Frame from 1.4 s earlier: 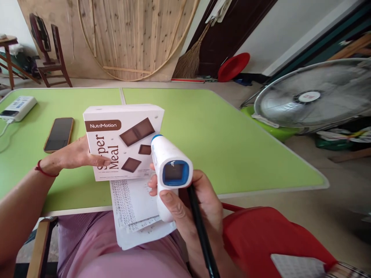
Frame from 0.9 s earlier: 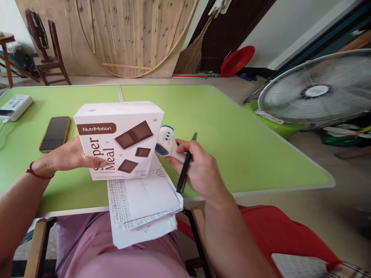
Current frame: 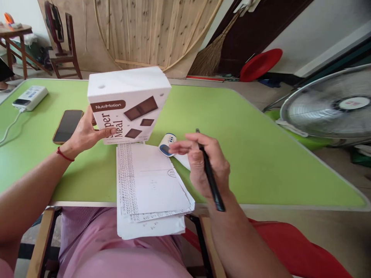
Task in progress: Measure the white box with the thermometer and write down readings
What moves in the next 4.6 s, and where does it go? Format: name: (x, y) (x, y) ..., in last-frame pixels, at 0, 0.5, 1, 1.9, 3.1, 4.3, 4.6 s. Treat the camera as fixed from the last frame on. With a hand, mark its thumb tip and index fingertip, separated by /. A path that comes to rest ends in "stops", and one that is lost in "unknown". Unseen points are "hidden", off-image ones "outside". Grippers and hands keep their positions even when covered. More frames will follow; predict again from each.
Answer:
black pen: (210, 171) (171, 139) (166, 149) (162, 149) (162, 149) stops
left hand: (119, 133)/(112, 109) (120, 134)/(106, 120) (138, 175)/(129, 164) stops
right hand: (188, 151)/(181, 139) (146, 144)/(144, 145) (143, 146)/(144, 146) (141, 147)/(142, 150) (142, 147)/(143, 150) (145, 145)/(145, 149) (146, 146)/(146, 149)

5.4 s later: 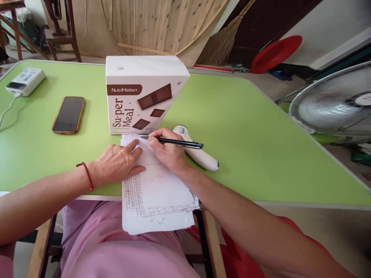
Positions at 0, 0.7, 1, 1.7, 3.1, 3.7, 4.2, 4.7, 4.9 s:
white Super Meal box: (144, 96) (144, 96) (144, 96) (142, 97) (164, 141) stops
white and blue infrared thermometer: (195, 151) (195, 151) (195, 151) (195, 151) (209, 149) (211, 178) (202, 173) stops
black pen: (172, 142) (173, 142) (192, 148) (175, 169) (224, 163) (265, 248) (254, 241) stops
left hand: (140, 167)/(134, 155) (140, 167)/(133, 155) (139, 165)/(132, 156) (126, 124)/(113, 97) (145, 167)/(145, 149) (147, 171)/(147, 132) (147, 174)/(147, 147) (149, 174)/(150, 142) (148, 175)/(150, 137)
right hand: (151, 137)/(150, 140) (151, 136)/(151, 140) (163, 133)/(161, 134) (159, 152)/(156, 156) (198, 149)/(216, 150) (235, 209)/(209, 182) (214, 194)/(209, 195) unknown

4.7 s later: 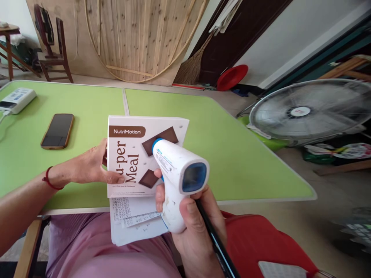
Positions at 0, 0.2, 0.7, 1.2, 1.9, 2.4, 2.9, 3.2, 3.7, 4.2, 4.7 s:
white Super Meal box: (143, 156) (143, 156) (143, 156) (144, 156) (132, 122) (117, 112) (123, 116) stops
white and blue infrared thermometer: (176, 180) (176, 180) (174, 180) (172, 180) (183, 166) (158, 153) (158, 153) (160, 154) (169, 160) stops
black pen: (214, 235) (214, 235) (209, 237) (204, 238) (210, 219) (170, 169) (168, 168) (171, 168) (189, 154) (154, 154) (151, 154)
left hand: (133, 184)/(134, 155) (132, 185)/(134, 151) (130, 183)/(134, 148) (128, 185)/(132, 147) (117, 152)/(112, 132) (109, 136)/(102, 116) (113, 136)/(108, 123) (107, 131)/(88, 109) (129, 183)/(120, 163) (127, 184)/(118, 169) (128, 184)/(119, 168)

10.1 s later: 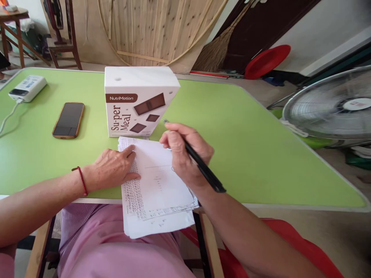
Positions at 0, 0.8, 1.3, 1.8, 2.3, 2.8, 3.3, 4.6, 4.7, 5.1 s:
white Super Meal box: (139, 103) (139, 103) (139, 103) (137, 104) (125, 76) (145, 129) stops
white and blue infrared thermometer: (185, 147) (184, 140) (185, 145) (185, 145) (185, 145) (198, 146) (178, 185) (161, 180) stops
black pen: (196, 158) (201, 158) (208, 180) (202, 181) (200, 182) (209, 184) (221, 234) (191, 229) stops
left hand: (136, 175)/(128, 159) (140, 187)/(128, 159) (140, 186)/(128, 160) (124, 124)/(116, 102) (111, 113)/(107, 100) (131, 138)/(123, 126) (135, 149)/(130, 129) (135, 152)/(129, 131) (137, 152)/(131, 132) (134, 153)/(131, 133)
right hand: (169, 134)/(163, 131) (179, 148)/(194, 147) (172, 160)/(186, 149) (172, 160)/(184, 150) (171, 160)/(184, 150) (182, 158)/(198, 151) (183, 192)/(182, 177) (158, 191)/(162, 184) stops

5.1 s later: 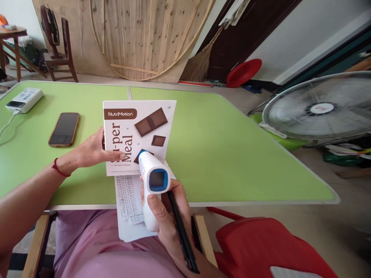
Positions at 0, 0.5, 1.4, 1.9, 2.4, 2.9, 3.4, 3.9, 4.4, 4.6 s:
white Super Meal box: (138, 138) (135, 138) (136, 140) (128, 118) (130, 113) (130, 116) stops
white and blue infrared thermometer: (153, 185) (184, 178) (172, 151) (177, 159) stops
black pen: (182, 230) (215, 229) (178, 167) (167, 196) (166, 197) (167, 196) (180, 158) (162, 150) (156, 152) (156, 151)
left hand: (127, 160)/(125, 140) (125, 158)/(122, 140) (126, 161)/(125, 144) (122, 145)/(115, 128) (120, 137)/(112, 118) (123, 144)/(116, 134) (139, 196)/(134, 167) (141, 197)/(129, 171) stops
right hand: (149, 195)/(156, 190) (176, 189)/(188, 184) (168, 158)/(173, 160) (150, 183)/(158, 187) (149, 183)/(157, 188) (152, 183)/(156, 187) (146, 150)/(138, 156) (137, 150)/(140, 149) (135, 150)/(139, 154) (134, 150)/(139, 154)

